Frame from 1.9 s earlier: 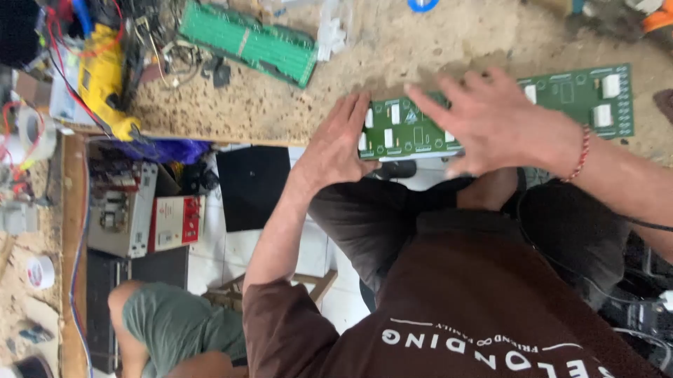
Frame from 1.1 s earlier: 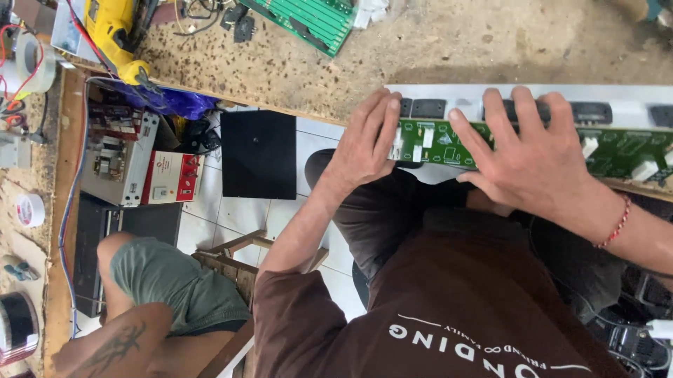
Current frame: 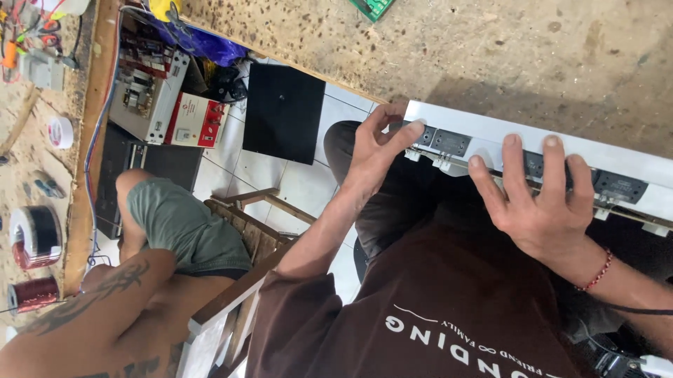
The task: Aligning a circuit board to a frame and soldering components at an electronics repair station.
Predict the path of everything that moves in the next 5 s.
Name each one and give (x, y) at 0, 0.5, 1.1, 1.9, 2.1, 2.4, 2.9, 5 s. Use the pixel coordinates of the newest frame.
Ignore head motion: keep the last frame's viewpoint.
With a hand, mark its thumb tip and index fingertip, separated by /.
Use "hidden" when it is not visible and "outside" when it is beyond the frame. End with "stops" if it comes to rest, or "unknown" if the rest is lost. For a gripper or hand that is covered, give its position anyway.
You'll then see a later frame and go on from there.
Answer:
green circuit board with aluminium heatsink frame: (547, 168) (548, 165) (556, 169) (523, 169) (522, 170) (513, 171) (516, 171) (669, 190)
left hand: (419, 125)/(413, 114) (420, 123)/(412, 106) (412, 127)/(410, 113) (418, 142)/(418, 131) (418, 136)/(417, 129) (416, 131)/(416, 127) (418, 137)/(417, 129) (597, 64)/(578, 74)
right hand: (476, 152)/(477, 148) (474, 155)/(477, 146) (479, 159)/(483, 151) (493, 165)/(500, 111) (495, 156)/(491, 123) (495, 167)/(515, 143) (496, 162)/(519, 143) (640, 248)/(657, 206)

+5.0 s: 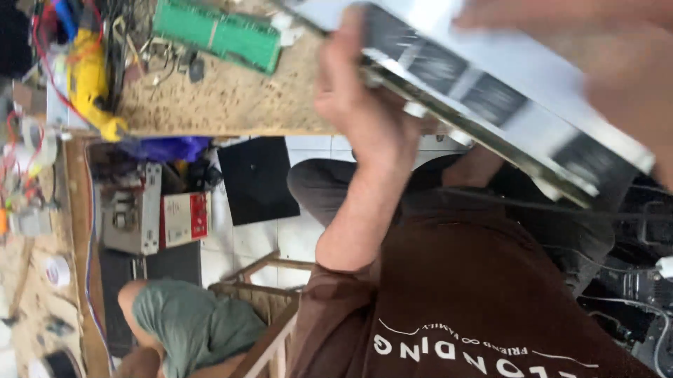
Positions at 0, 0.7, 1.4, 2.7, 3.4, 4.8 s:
green circuit board with aluminium heatsink frame: (463, 84) (423, 83) (413, 93) (413, 83) (414, 89) (427, 83)
left hand: (349, 23)/(353, 35) (416, 80)/(430, 52) (423, 91)/(466, 42) (498, 92)/(510, 51) (503, 92)/(516, 53) (494, 89)/(520, 38)

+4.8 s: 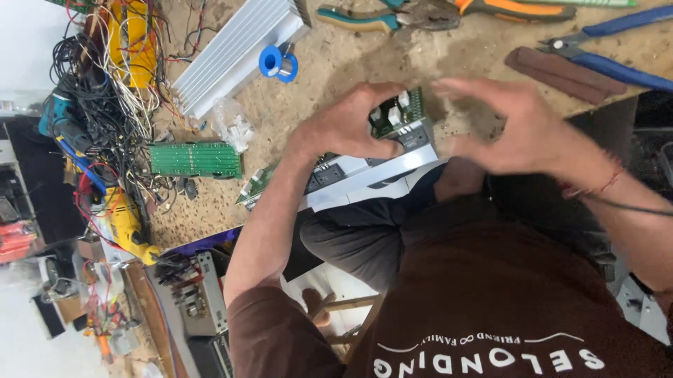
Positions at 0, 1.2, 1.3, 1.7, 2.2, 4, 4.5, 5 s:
green circuit board with aluminium heatsink frame: (342, 163) (325, 169) (323, 168) (327, 168) (327, 167) (315, 181) (313, 181) (309, 186)
left hand: (397, 149)/(407, 91) (372, 155)/(371, 130) (369, 154)/(376, 123) (370, 158)/(377, 127) (371, 158)/(373, 134) (365, 176)/(355, 164) (356, 179)/(354, 164) (352, 192)/(346, 158)
right hand: (445, 149)/(434, 82) (392, 143)/(388, 99) (392, 141)/(387, 98) (392, 149)/(377, 93) (390, 148)/(370, 113) unknown

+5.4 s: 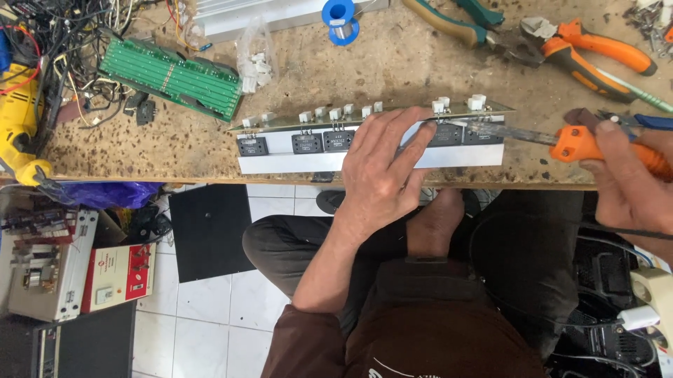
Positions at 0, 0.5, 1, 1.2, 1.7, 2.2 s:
left hand: (427, 160)/(432, 127) (430, 155)/(432, 129) (422, 159)/(434, 127) (423, 155)/(436, 127) (425, 154)/(436, 128) (423, 149)/(455, 133)
right hand: (591, 155)/(604, 121) (590, 166)/(603, 136) (601, 171)/(594, 153) (597, 166)/(599, 142) (588, 168)/(589, 147) (582, 156)/(596, 129)

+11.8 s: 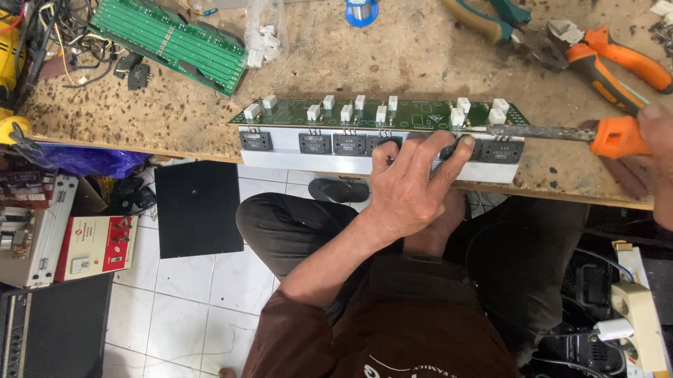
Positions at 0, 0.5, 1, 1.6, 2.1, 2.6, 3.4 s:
left hand: (434, 166)/(470, 139) (433, 154)/(470, 140) (435, 150)/(479, 137) (423, 157)/(477, 137) (420, 157)/(477, 136) (421, 158)/(476, 134) (426, 154)/(476, 135)

